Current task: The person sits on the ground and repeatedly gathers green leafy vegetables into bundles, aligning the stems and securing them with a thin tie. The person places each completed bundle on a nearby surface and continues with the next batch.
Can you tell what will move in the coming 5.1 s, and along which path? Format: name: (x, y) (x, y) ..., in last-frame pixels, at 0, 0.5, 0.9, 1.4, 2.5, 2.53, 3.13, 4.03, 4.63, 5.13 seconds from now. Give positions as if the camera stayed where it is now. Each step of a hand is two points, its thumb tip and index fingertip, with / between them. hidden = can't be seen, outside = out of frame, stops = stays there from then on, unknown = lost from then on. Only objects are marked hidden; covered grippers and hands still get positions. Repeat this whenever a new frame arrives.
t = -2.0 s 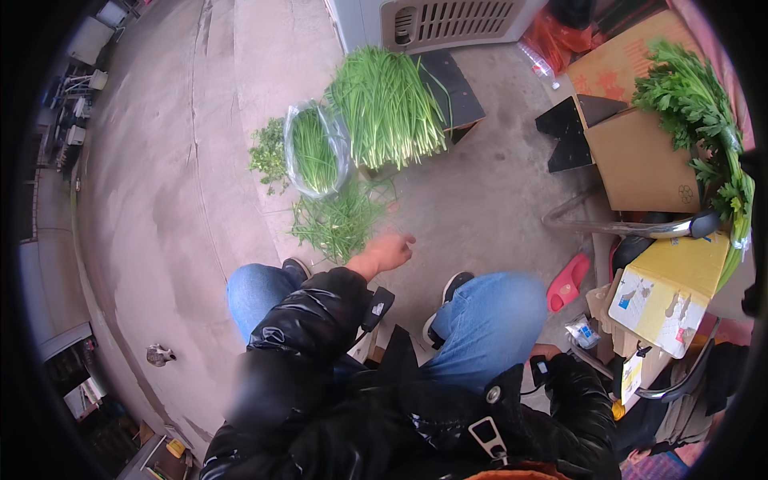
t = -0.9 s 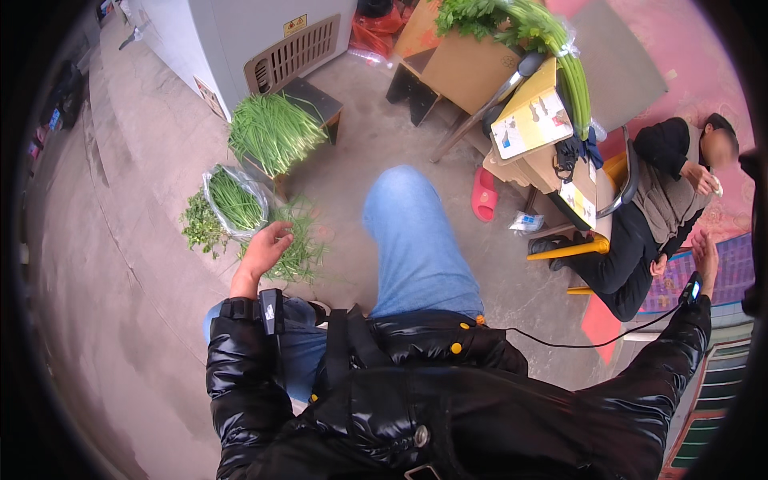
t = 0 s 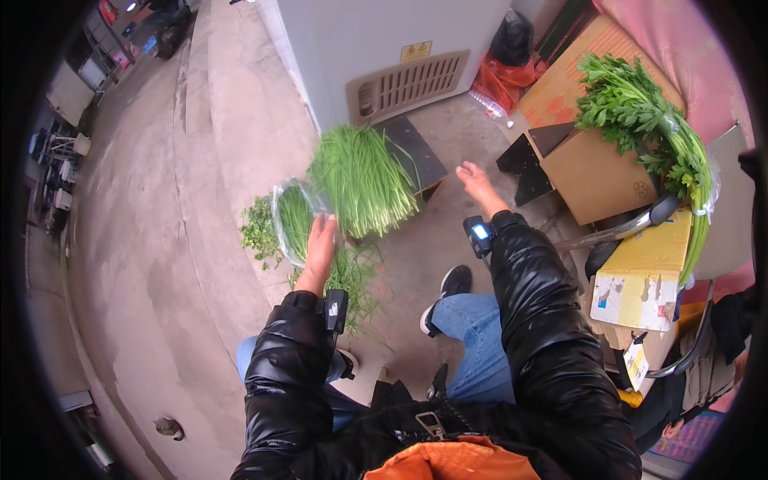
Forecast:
small black stool: (394, 168) (399, 177) (443, 209) (441, 202) stops
large pile of chives: (362, 180) (373, 185) (425, 203) (427, 199) (434, 199) stops
handful of chives: hidden hidden hidden hidden hidden hidden hidden (473, 200) (485, 191) (529, 163)
left hand: (330, 217)/(323, 214) (345, 209)/(338, 211) (394, 214)/(378, 210) (413, 214)/(389, 206) (414, 232)/(407, 217) (416, 233)/(409, 219) (425, 234)/(418, 217) (425, 234)/(417, 234) (434, 232)/(427, 216) (446, 247)/(445, 227)
right hand: (455, 166)/(462, 162) (452, 173)/(455, 178) (493, 221)/(497, 226) (474, 222)/(470, 223) (453, 221)/(479, 211) (452, 223)/(478, 214) (472, 219)/(475, 220) (475, 224)/(477, 216) (493, 211)/(491, 203) (540, 211)/(534, 188)

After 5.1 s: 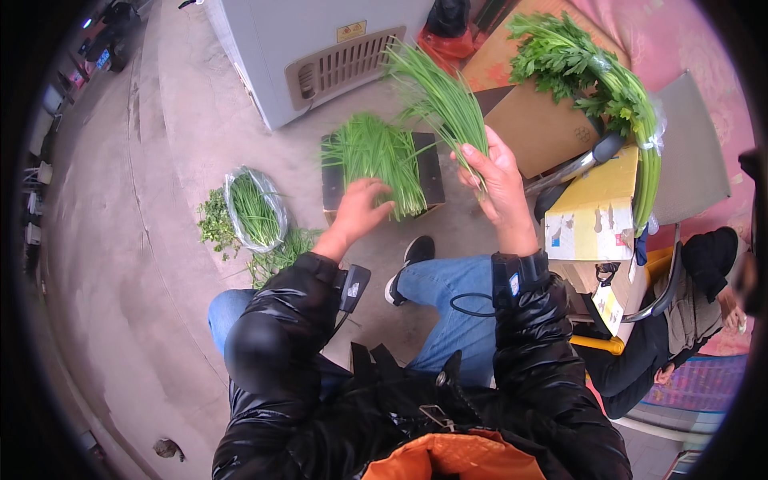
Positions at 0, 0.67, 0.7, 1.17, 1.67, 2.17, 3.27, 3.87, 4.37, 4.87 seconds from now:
handful of chives: (450, 106) (262, 233) (259, 233) (261, 236) (263, 233) (266, 227) (275, 225) (278, 222) (289, 219) (292, 220)
left hand: (390, 207)/(388, 188) (280, 221)/(289, 213) (278, 221)/(285, 213) (296, 230)/(301, 221) (303, 235)/(306, 221) (305, 235)/(309, 224) (309, 236)/(312, 221) (309, 231)/(314, 221) (325, 248)/(320, 230) (326, 248)/(322, 238)
right hand: (466, 146)/(460, 129) (358, 226)/(325, 226) (361, 222)/(326, 224) (341, 226)/(301, 226) (329, 260)/(327, 250) (331, 258)/(332, 245) (339, 248)/(338, 243) (333, 254)/(339, 252) (338, 248)/(339, 243) (335, 251)/(337, 246)

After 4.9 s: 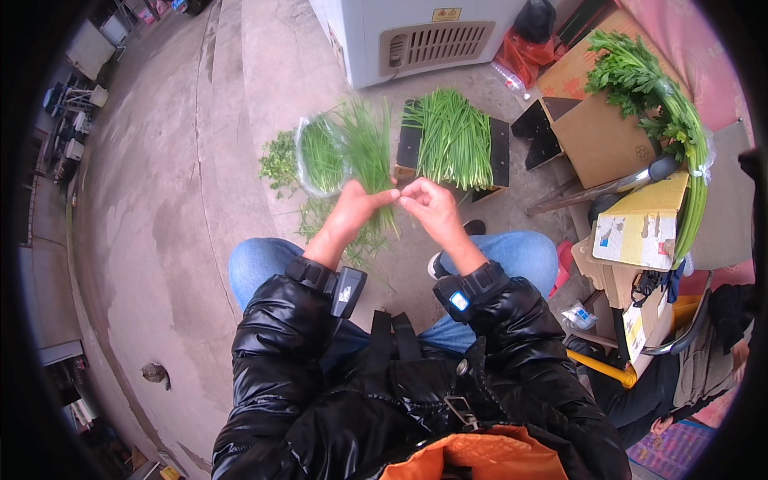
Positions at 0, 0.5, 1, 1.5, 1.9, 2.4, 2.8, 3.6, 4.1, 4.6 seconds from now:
handful of chives: (368, 160) (339, 155) (377, 153) (384, 159) (383, 159) (385, 160) (385, 160) (384, 160) (379, 159) (385, 160)
left hand: (394, 192)/(392, 184) (374, 174)/(373, 171) (395, 195)/(393, 190) (405, 204)/(403, 194) (402, 202)/(401, 195) (402, 203)/(401, 196) (402, 203)/(402, 197) (403, 202)/(403, 195) (400, 199)/(400, 192) (404, 202)/(405, 189)
right hand: (401, 198)/(404, 195) (405, 210)/(408, 210) (399, 201)/(398, 202) (410, 191)/(408, 195) stops

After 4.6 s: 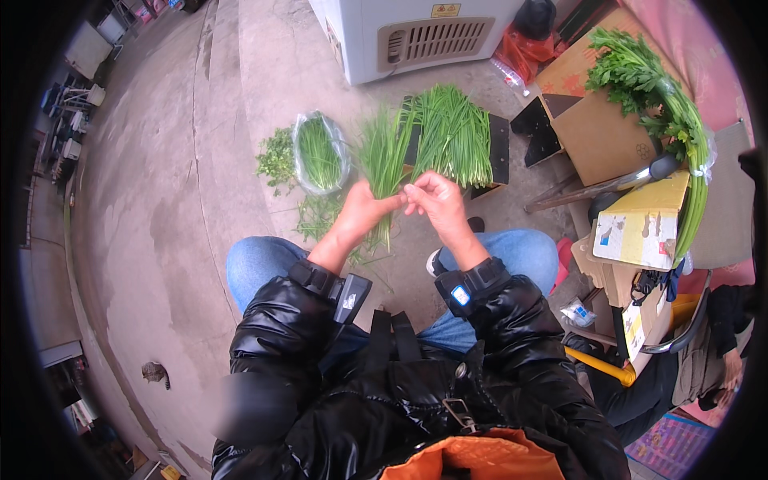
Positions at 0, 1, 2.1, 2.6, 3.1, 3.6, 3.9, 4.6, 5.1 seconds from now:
left hand: (403, 199)/(404, 186) (398, 197)/(398, 181) (407, 203)/(407, 200) (404, 199)/(403, 195) (405, 200)/(405, 200) stops
right hand: (408, 187)/(411, 192) (424, 176)/(424, 180) (417, 179)/(421, 186) (416, 180)/(422, 187) (411, 184)/(419, 191) stops

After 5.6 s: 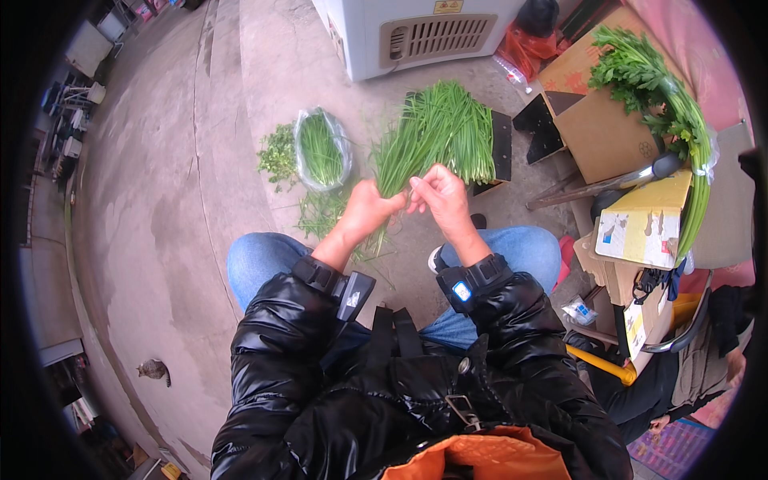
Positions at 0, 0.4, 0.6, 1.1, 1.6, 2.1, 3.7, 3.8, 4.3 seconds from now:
handful of chives: (396, 160) (394, 161) (389, 161) (399, 161) (397, 161) (372, 154) (373, 153) (373, 153) (360, 151)
left hand: (405, 194)/(405, 195) (399, 197)/(395, 192) (395, 196)/(388, 191) (408, 196)/(409, 191) (402, 197)/(401, 194) (383, 189)/(383, 184) (399, 191)/(399, 179) (399, 192)/(400, 179) (388, 176)/(389, 172)
right hand: (414, 180)/(422, 187) (432, 167)/(438, 175) (438, 164)/(442, 172) (425, 170)/(429, 177) (439, 162)/(442, 171) (431, 168)/(435, 175) (409, 185)/(409, 183) stops

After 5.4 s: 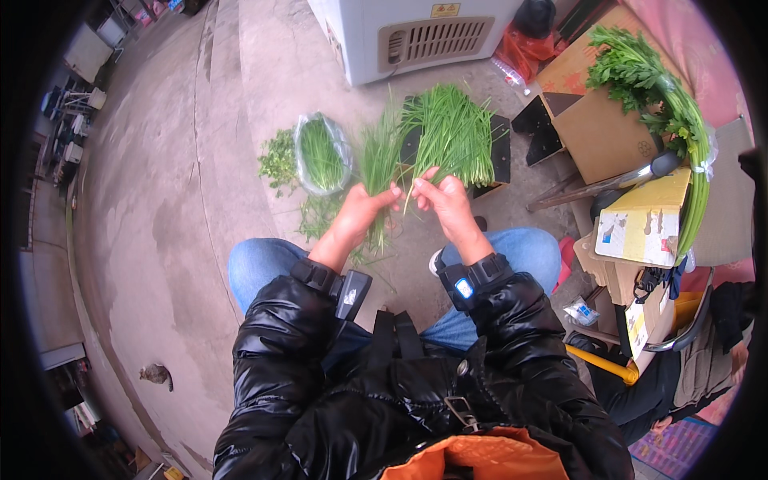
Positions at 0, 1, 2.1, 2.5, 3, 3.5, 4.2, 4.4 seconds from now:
handful of chives: (379, 157) (362, 149) (374, 163) (407, 174) (408, 177) (378, 175) (388, 177) (390, 178)
small bunch of peeled chive stalks: (432, 166) (430, 169) (426, 166) (443, 176) (467, 185) (427, 184) (434, 174) (435, 175)
left hand: (398, 191)/(399, 189) (385, 179)/(382, 183) (387, 198)/(385, 199) (410, 209)/(413, 205) (409, 209)/(411, 204) (395, 207)/(395, 207) (404, 216)/(400, 210) (404, 215)/(402, 209)
right hand: (418, 180)/(417, 185) (406, 202)/(406, 205) (398, 193)/(398, 194) (416, 199)/(418, 205) (435, 212)/(436, 213) (398, 214)/(397, 211) (403, 194)/(408, 200) (405, 196)/(410, 201)

